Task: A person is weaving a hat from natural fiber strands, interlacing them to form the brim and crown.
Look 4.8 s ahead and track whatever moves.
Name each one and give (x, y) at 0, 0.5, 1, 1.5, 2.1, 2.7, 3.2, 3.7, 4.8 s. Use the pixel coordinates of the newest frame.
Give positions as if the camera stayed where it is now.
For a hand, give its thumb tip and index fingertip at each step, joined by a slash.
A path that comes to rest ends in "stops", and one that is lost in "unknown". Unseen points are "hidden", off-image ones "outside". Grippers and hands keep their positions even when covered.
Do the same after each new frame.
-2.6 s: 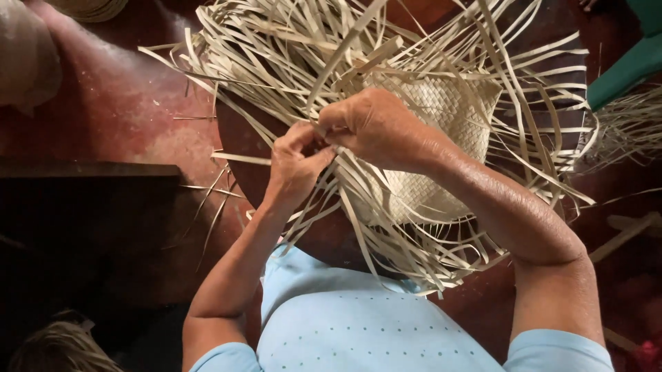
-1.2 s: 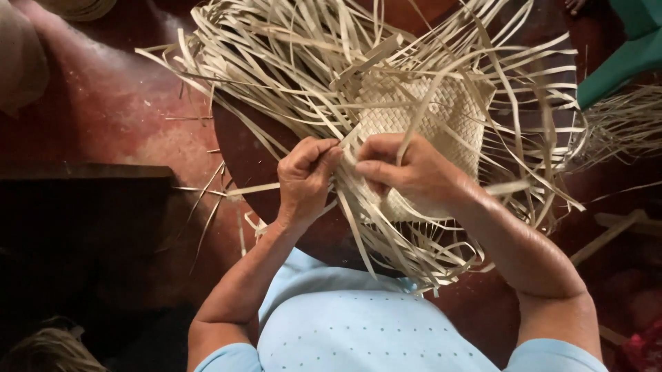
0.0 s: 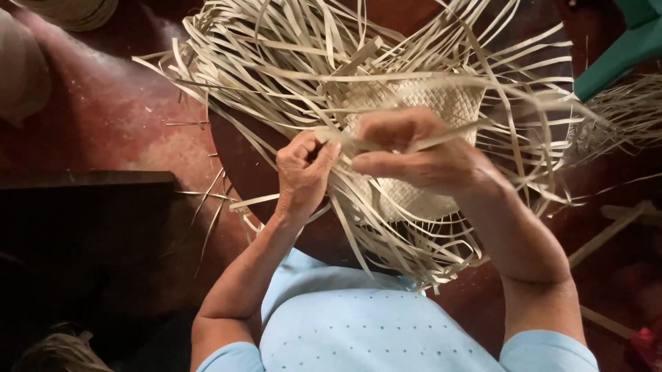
left hand: (337, 140)/(336, 156) (334, 139)/(335, 154) (346, 145)/(337, 155) (333, 135)/(341, 149) (349, 137)/(350, 145) (344, 138)/(347, 143) (344, 142)/(346, 142) (340, 133)/(336, 150) (344, 133)/(342, 149)
right hand: (349, 167)/(359, 169) (354, 166)/(357, 175) (338, 131)/(323, 123) (349, 156)/(355, 163) (363, 155)/(373, 156) (366, 158)/(360, 160) (340, 134)/(342, 125) (336, 120)/(344, 120) (480, 268)/(424, 260)

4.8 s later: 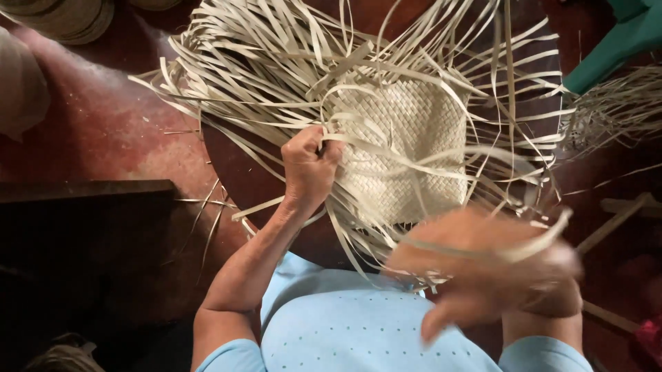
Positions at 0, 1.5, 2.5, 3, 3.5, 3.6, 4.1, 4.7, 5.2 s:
left hand: (336, 136)/(335, 152) (252, 114)/(231, 120) (342, 127)/(332, 137) (320, 116)/(320, 135) (332, 159)/(338, 135) (285, 175)/(299, 171) (125, 249)/(82, 226) (323, 158)/(298, 146) (315, 160)/(305, 170)
right hand: (466, 270)/(412, 263) (378, 196)/(370, 189) (347, 134)/(328, 126) (344, 141)/(345, 133) (343, 138)/(338, 131) (345, 136)/(338, 133) (336, 137)/(332, 144) (347, 175)/(359, 163) (344, 185)/(351, 168)

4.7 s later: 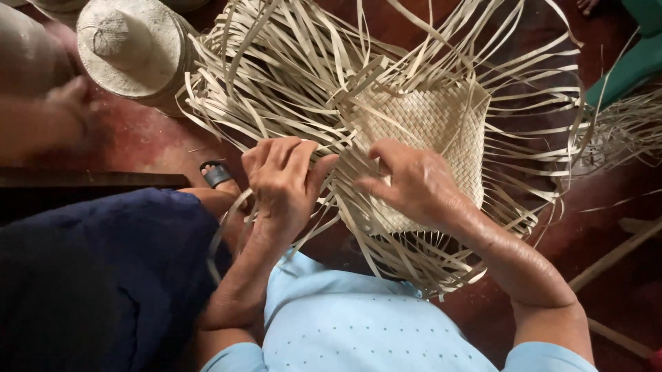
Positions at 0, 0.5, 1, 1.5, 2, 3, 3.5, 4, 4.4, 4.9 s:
left hand: (339, 159)/(315, 146) (330, 161)/(319, 171) (332, 161)/(328, 168) (327, 153)/(326, 148) (334, 154)/(331, 171) (342, 156)/(347, 153) (344, 153)/(348, 154) (345, 156)/(344, 159) (340, 153)/(338, 158) (338, 149)/(339, 157)
right hand: (361, 178)/(373, 166) (357, 187)/(364, 171) (322, 154)/(320, 149) (327, 139)/(326, 144) (319, 136)/(314, 134) (364, 175)/(377, 168) (361, 173)/(361, 166) (350, 142)/(328, 146) (335, 138)/(340, 151) (338, 143)/(334, 147)

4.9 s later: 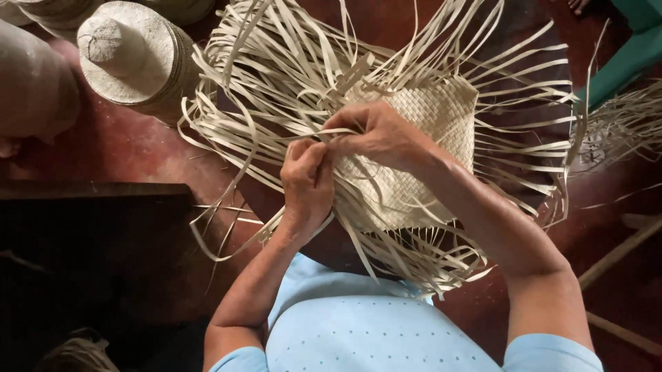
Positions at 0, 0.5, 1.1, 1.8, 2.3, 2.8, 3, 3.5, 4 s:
left hand: (332, 148)/(333, 156) (339, 147)/(338, 160) (336, 147)/(329, 172) (338, 147)/(329, 168) (341, 149)/(333, 168) (344, 144)/(339, 161) (348, 146)/(348, 153) (343, 146)/(343, 153) (343, 143)/(342, 161)
right hand: (331, 143)/(328, 147) (356, 178)/(362, 172) (356, 172)/(359, 176) (339, 137)/(351, 149) (344, 146)/(349, 156) (368, 163)/(389, 161) (357, 167)/(373, 160) (354, 135)/(360, 154) (352, 136)/(364, 144)

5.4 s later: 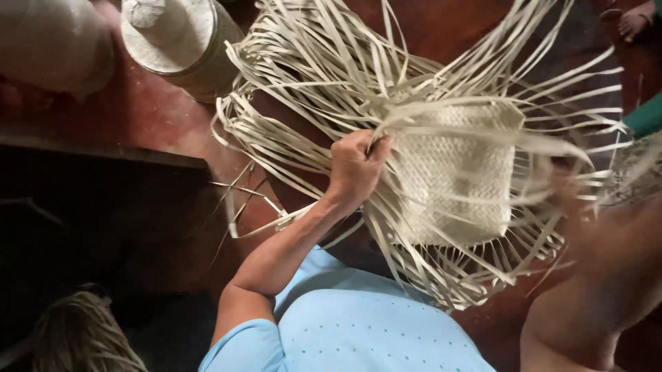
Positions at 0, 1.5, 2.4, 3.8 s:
left hand: (389, 139)/(391, 149) (392, 146)/(393, 143) (293, 52)/(298, 49) (388, 137)/(381, 138)

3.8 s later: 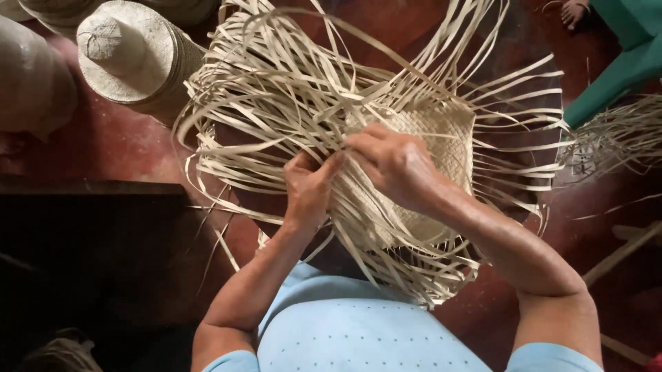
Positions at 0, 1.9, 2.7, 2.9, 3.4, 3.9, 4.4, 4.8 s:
left hand: (352, 145)/(346, 147) (338, 193)/(318, 175) (324, 173)/(324, 177) (327, 180)/(324, 183) (324, 168)/(325, 166) (335, 171)/(333, 173) (332, 170)/(335, 182) (342, 169)/(345, 176)
right hand: (351, 157)/(343, 149) (375, 168)/(371, 152) (367, 181)/(360, 163) (346, 176)/(335, 169) (318, 157)/(315, 164) (314, 158)/(324, 162) (336, 194)/(345, 194) (360, 191)/(361, 184)

